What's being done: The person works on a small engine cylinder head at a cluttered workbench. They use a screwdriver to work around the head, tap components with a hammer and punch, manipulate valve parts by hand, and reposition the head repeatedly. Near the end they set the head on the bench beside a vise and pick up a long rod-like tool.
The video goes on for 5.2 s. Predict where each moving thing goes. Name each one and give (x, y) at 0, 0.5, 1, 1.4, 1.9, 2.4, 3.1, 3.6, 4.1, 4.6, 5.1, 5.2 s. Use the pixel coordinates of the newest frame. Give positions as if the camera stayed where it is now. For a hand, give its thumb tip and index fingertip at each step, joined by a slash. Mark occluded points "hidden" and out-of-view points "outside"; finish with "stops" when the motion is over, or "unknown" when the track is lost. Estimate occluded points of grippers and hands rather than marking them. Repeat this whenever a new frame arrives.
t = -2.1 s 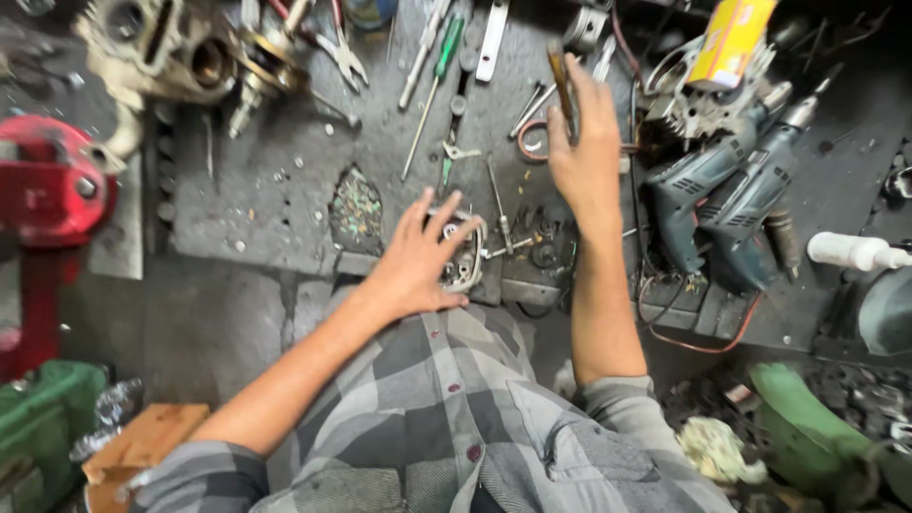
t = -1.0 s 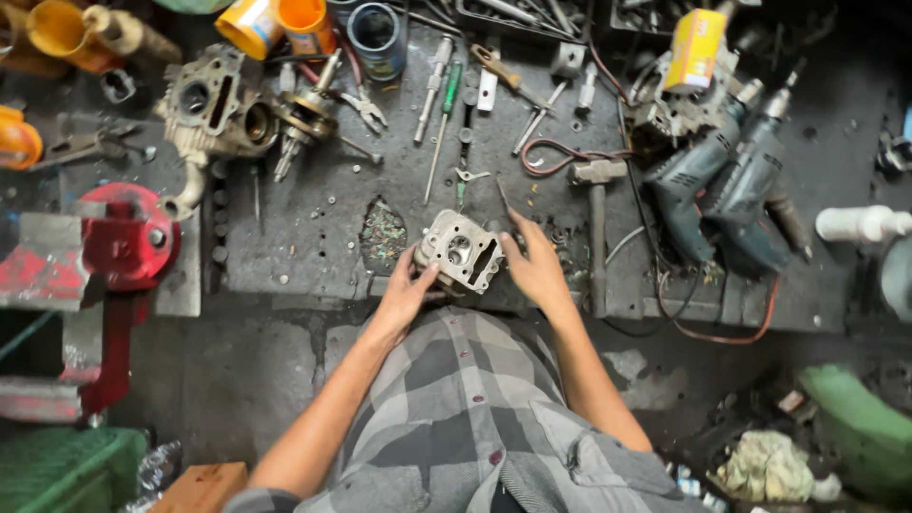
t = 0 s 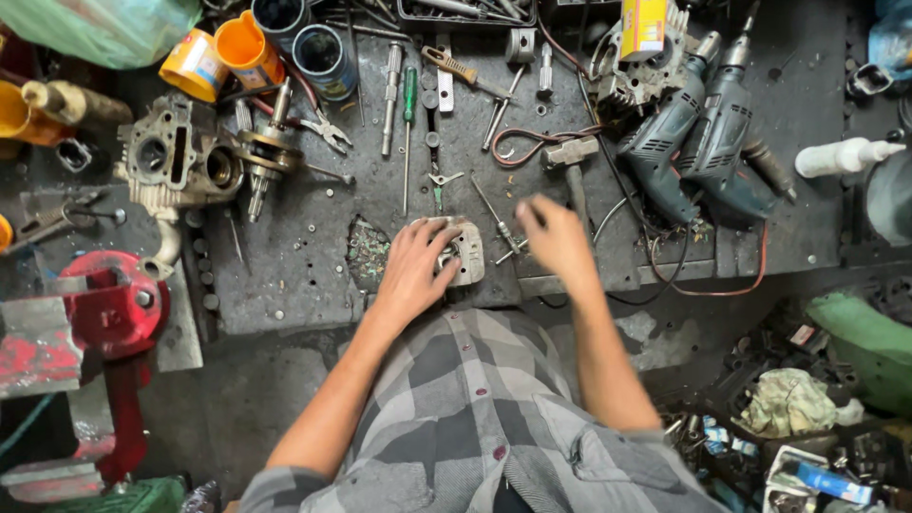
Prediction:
small aluminium cylinder head: (449, 252) (443, 250) (440, 251) (444, 275) (451, 296) (444, 293) (448, 292) (444, 291) (445, 291) (443, 299) stops
small sledge hammer: (576, 182) (576, 182) (576, 182) (576, 182) (576, 182) (576, 182) (576, 182) (542, 211) (467, 280) (457, 309) (454, 315) (471, 309)
stepped steel punch with knurled grip: (544, 70) (547, 57) (554, 175) (554, 226) (518, 276) (469, 272) (445, 287) (449, 288) (450, 286) (439, 294) stops
left hand: (458, 265)/(456, 227) (441, 306)/(420, 224) (438, 309)/(430, 221) (430, 315)/(443, 245) (443, 339)/(451, 266) (447, 312)/(441, 264) (444, 305)/(452, 283) (438, 304)/(460, 287) (434, 298)/(459, 285) (433, 301)/(456, 285) stops
right hand: (520, 206)/(525, 210) (534, 61)/(569, 22) (562, 214)/(558, 195) (585, 241)/(571, 231) (532, 276)/(534, 269) (460, 283)/(466, 271) (560, 199)/(583, 181) (563, 194)/(562, 194) (535, 264)/(535, 247) (475, 302)/(479, 279) (482, 310)/(484, 281) (483, 306)/(488, 283)

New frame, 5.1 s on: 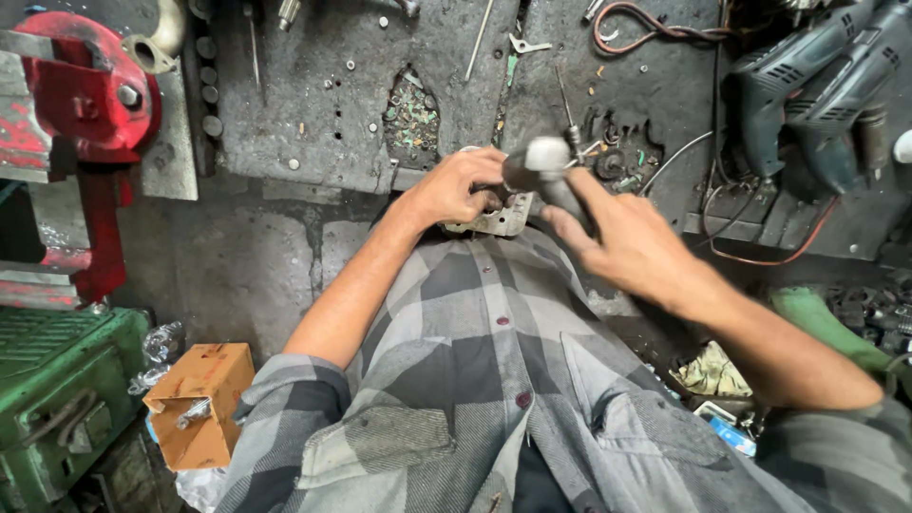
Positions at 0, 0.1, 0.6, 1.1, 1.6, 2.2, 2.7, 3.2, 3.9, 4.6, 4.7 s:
small aluminium cylinder head: (492, 200) (492, 196) (488, 197) (489, 193) (489, 193) (509, 204) (513, 249) (546, 234) (501, 174) (505, 155) (505, 153)
small sledge hammer: (570, 207) (578, 207) (576, 213) (644, 121) (673, 69) stops
stepped steel punch with knurled grip: (497, 194) (500, 193) (500, 194) (490, 124) outside stops
left hand: (482, 202)/(512, 185) (484, 200)/(509, 186) (482, 203)/(503, 190) (487, 138)/(500, 135) (470, 168)/(454, 128) (486, 233)/(444, 180) (466, 262)/(429, 231) (486, 276)/(461, 249) (466, 212)/(452, 191) (474, 153)/(475, 142) (468, 148)/(467, 138)
right hand: (562, 216)/(569, 184) (558, 214)/(566, 189) (559, 233)/(570, 196) (630, 115)/(654, 90) (586, 162)/(606, 142) (542, 265)/(565, 259) (558, 291)/(565, 296) (574, 264)/(590, 256) (544, 213)/(537, 187) unknown

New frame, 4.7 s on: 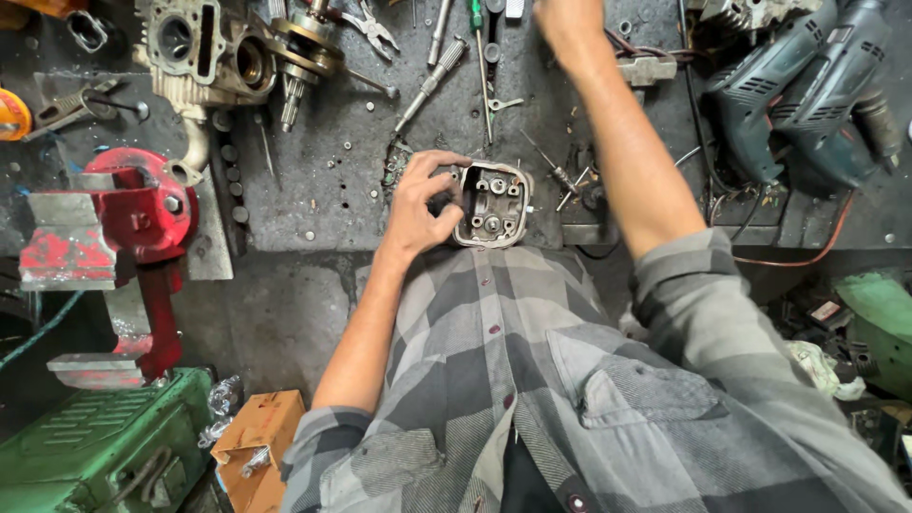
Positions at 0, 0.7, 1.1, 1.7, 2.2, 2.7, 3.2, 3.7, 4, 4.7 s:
small aluminium cylinder head: (490, 204) (491, 216) (491, 223) (494, 226) (496, 225) (504, 227) (497, 208) stops
long cylindrical steel driver punch: (439, 30) (439, 30) (439, 30) (439, 30) (439, 30) (439, 30) (439, 30) (439, 30) (439, 30) (457, 79)
yellow-handled scraper knife: hidden (635, 128) (623, 188) (584, 157) (597, 155) (585, 111) (586, 74) (588, 34) stops
left hand: (454, 206)/(451, 198) (478, 178)/(483, 174) (476, 187)/(472, 188) (477, 187)/(475, 190) (479, 188)/(479, 189) (482, 189)/(485, 190) (456, 179)/(456, 174) (368, 70)/(361, 56) (455, 26)/(426, 10) (444, 92)/(455, 74)

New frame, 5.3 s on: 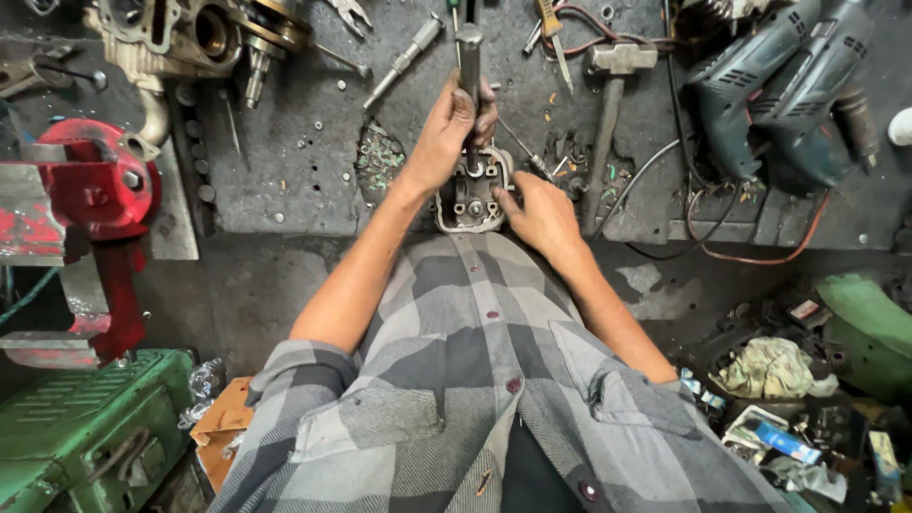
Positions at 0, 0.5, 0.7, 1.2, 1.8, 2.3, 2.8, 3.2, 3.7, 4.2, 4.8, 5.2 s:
small aluminium cylinder head: (473, 192) (474, 191) (474, 191) (474, 191) (474, 191) (474, 191) (474, 191) (474, 191) (474, 191) (470, 190) (402, 196) (400, 193)
small sledge hammer: (611, 103) (615, 96) (617, 97) (605, 140) (695, 71) (604, 112) (576, 127) (614, 131) (634, 85) (620, 101) stops
long cylindrical steel driver punch: (469, 88) (486, 117) (483, 117) (486, 124) (492, 123) (491, 126) (491, 133) (445, 45) outside (397, 5) stops
T-handle wrench with reamer: (536, 161) (536, 161) (536, 161) (536, 161) (536, 161) (536, 161) (536, 161) (536, 161) (536, 161) (536, 161) (533, 167) (592, 71)
left hand: (465, 95)/(493, 96) (480, 123)/(502, 116) (481, 128)/(503, 119) (487, 142)/(498, 128) (495, 143)/(500, 133) (490, 151)/(495, 130) (492, 150)/(496, 132) (447, 54)/(453, 60) (407, 31)/(407, 19) (445, 202)/(419, 178) (375, 205)/(375, 191) (376, 206)/(373, 188)
right hand: (499, 190)/(516, 188) (590, 99)/(631, 83) (601, 87)/(630, 75) (600, 105)/(579, 121) (662, 35)/(637, 15) (571, 70)/(559, 91) (532, 92)/(543, 95) (590, 93)/(584, 100) (617, 95)/(650, 69) (511, 183)/(519, 169) (525, 164)/(539, 146) (589, 61)/(602, 50)

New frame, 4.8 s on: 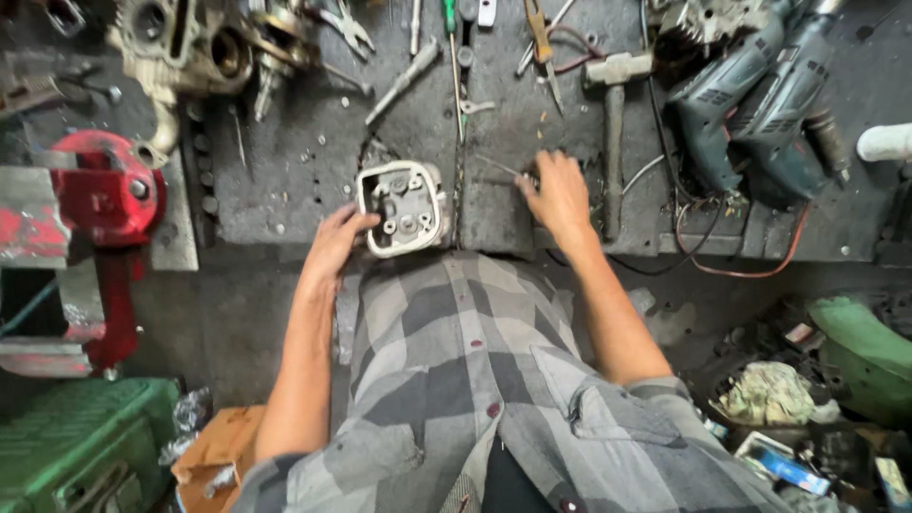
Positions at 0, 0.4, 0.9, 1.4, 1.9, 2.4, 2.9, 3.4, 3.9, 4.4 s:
small aluminium cylinder head: (400, 208) (398, 205) (427, 187) (436, 191) (442, 211) (498, 214) (465, 191) (472, 182) stops
T-handle wrench with reamer: (526, 180) (574, 91) (554, 32) stops
left hand: (374, 218)/(374, 207) (375, 219)/(372, 203) (408, 196)/(404, 187) (433, 196)/(424, 178) (450, 249)/(407, 195) (480, 300)/(462, 249) (414, 252)/(409, 228) (209, 161)/(177, 158) (171, 126)/(140, 112) (329, 173)/(321, 170)
right hand: (519, 180)/(532, 163) (575, 83)/(587, 74) (485, 182)/(480, 164) (483, 204)/(480, 186) (505, 239)/(509, 203) (531, 168)/(505, 150) (442, 171)/(454, 140) (507, 122)/(500, 101) (531, 140)/(525, 125) (497, 143)/(492, 134)

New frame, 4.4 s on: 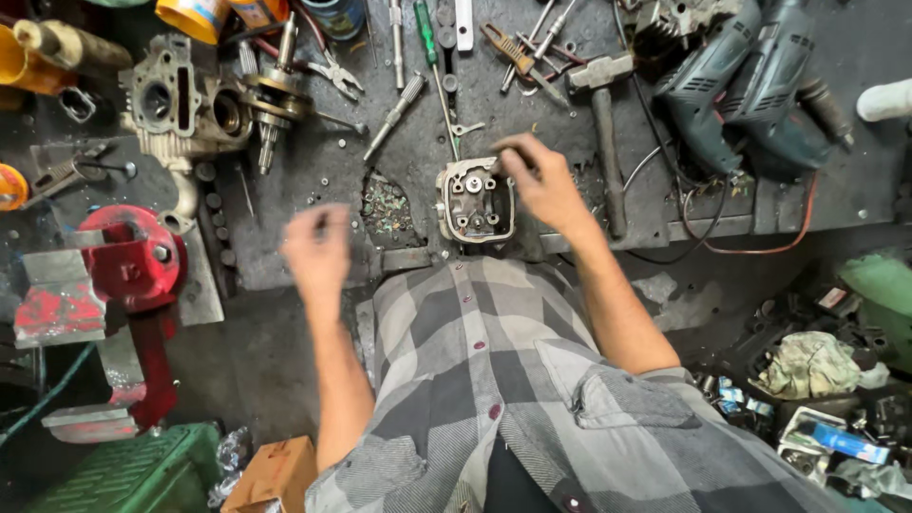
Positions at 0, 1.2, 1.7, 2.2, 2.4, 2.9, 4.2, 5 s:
left hand: (339, 212)/(332, 211) (414, 175)/(416, 153) (414, 172)/(410, 162) (422, 177)/(421, 167) (423, 175)/(422, 167) (421, 181)/(421, 172) (436, 178)/(435, 170) (435, 178)/(435, 170)
right hand: (498, 161)/(492, 152) (472, 195)/(472, 181) (460, 199)/(458, 174) (473, 205)/(472, 195) (469, 201)/(467, 183) (467, 198)/(468, 177) (476, 183)/(482, 176) (489, 191)/(475, 175)

